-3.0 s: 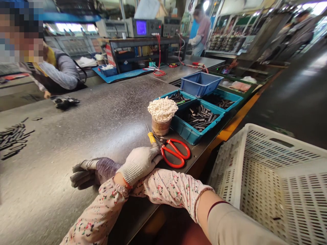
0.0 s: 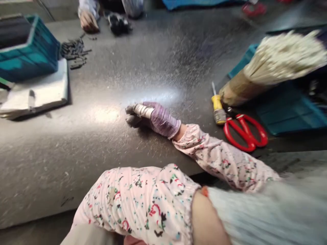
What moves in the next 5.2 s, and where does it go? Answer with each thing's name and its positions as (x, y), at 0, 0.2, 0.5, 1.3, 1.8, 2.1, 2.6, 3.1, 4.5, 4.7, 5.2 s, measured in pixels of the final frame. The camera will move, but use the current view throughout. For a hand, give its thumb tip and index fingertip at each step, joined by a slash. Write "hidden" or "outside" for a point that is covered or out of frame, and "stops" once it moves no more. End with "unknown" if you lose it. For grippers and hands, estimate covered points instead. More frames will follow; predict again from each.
right hand: (130, 105)/(125, 112) (127, 108)/(125, 114) (125, 107)/(123, 113) (125, 105)/(122, 111) (125, 107)/(122, 111) (124, 107)/(121, 112) (123, 107)/(120, 112) (120, 106)/(120, 114) (121, 107)/(119, 114) stops

